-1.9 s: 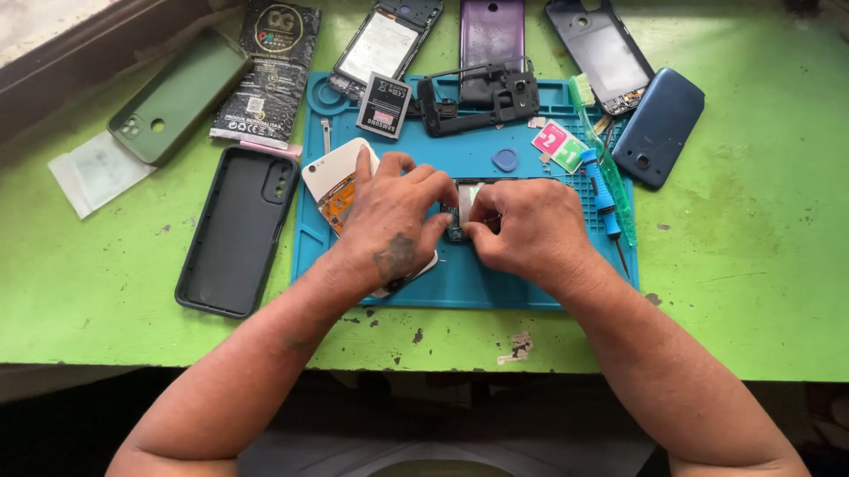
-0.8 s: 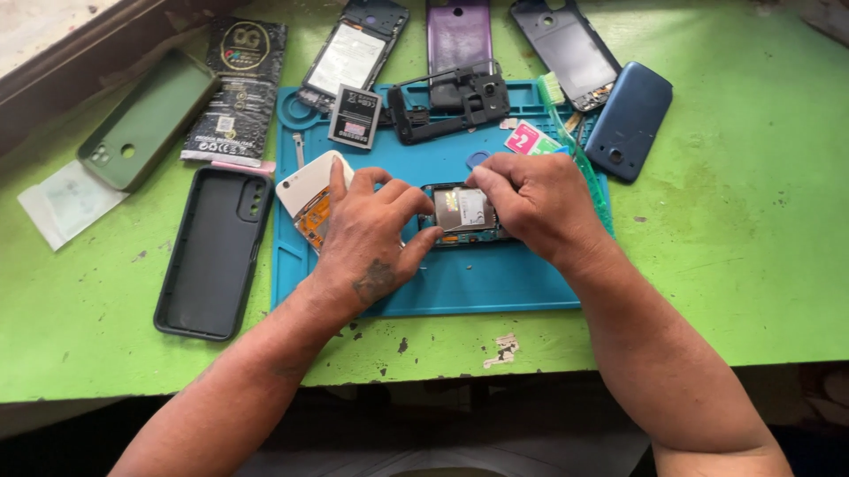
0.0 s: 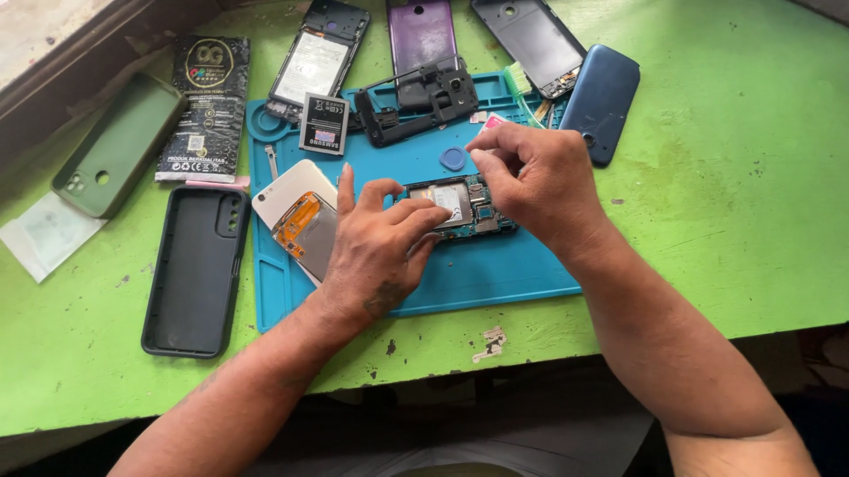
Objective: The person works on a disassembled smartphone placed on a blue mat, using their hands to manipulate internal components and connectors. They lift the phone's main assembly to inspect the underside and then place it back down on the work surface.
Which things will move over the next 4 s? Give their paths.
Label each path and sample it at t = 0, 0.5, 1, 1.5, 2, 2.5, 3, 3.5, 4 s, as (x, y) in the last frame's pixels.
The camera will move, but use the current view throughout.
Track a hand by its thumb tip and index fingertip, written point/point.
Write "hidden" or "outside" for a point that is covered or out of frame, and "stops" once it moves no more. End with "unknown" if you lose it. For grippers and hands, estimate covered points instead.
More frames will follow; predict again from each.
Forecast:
left hand: (435, 233)/(445, 215) (442, 227)/(438, 219) (445, 221)/(450, 212) (445, 222)/(443, 220) (446, 227)/(451, 224) (443, 228)/(454, 228) (444, 229)/(453, 231) (444, 229)/(453, 232) (442, 222)/(453, 225)
right hand: (475, 149)/(473, 148) (474, 201)/(469, 180) (472, 206)/(469, 190) (470, 207)/(467, 197) (480, 206)/(477, 198) (487, 205)/(487, 205) (488, 213)/(492, 212) (488, 215)/(493, 215) (489, 217)/(494, 219)

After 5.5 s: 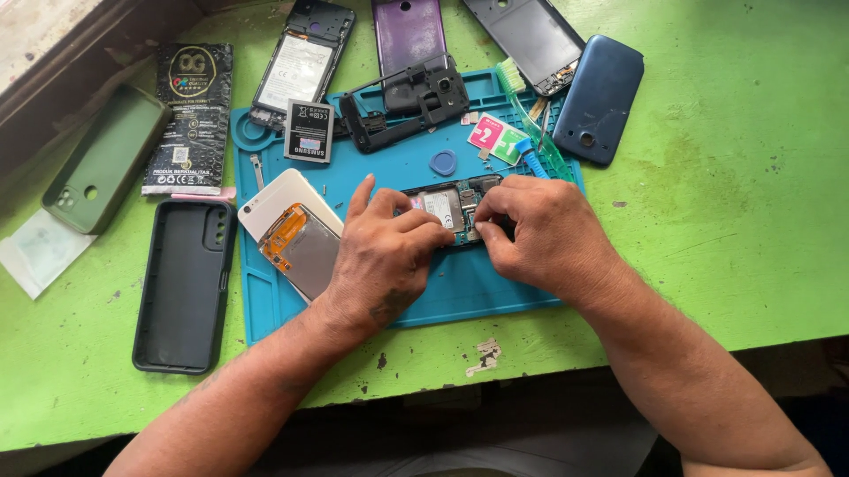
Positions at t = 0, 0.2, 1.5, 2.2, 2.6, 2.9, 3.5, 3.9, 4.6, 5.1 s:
right hand: (483, 221)/(490, 225) (485, 220)/(488, 225) (471, 232)/(465, 230) stops

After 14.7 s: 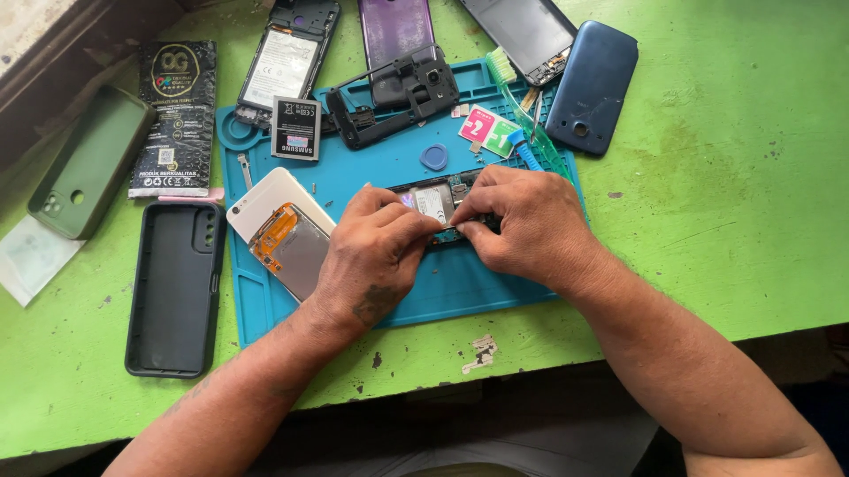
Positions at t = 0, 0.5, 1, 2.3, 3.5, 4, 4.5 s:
left hand: (429, 227)/(438, 231) (426, 228)/(439, 233) (429, 228)/(442, 234) (422, 227)/(442, 213) (423, 230)/(445, 183) (425, 231)/(442, 181) (436, 253)/(441, 217)

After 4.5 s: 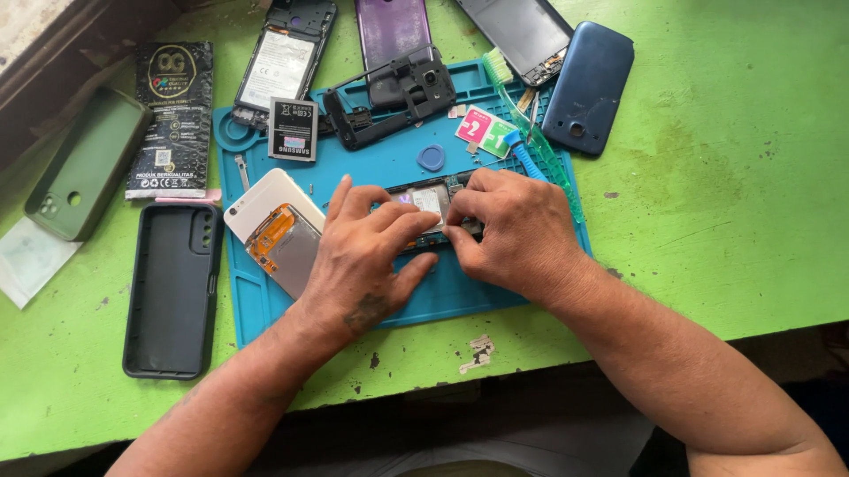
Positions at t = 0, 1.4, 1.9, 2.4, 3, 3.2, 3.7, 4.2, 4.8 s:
left hand: (433, 254)/(438, 218) (423, 260)/(417, 238) (416, 253)/(408, 244) (398, 238)/(397, 238) (395, 235)/(401, 231) (396, 236)/(402, 232) (400, 238)/(401, 235) (404, 238)/(399, 237) (419, 234)/(401, 234)

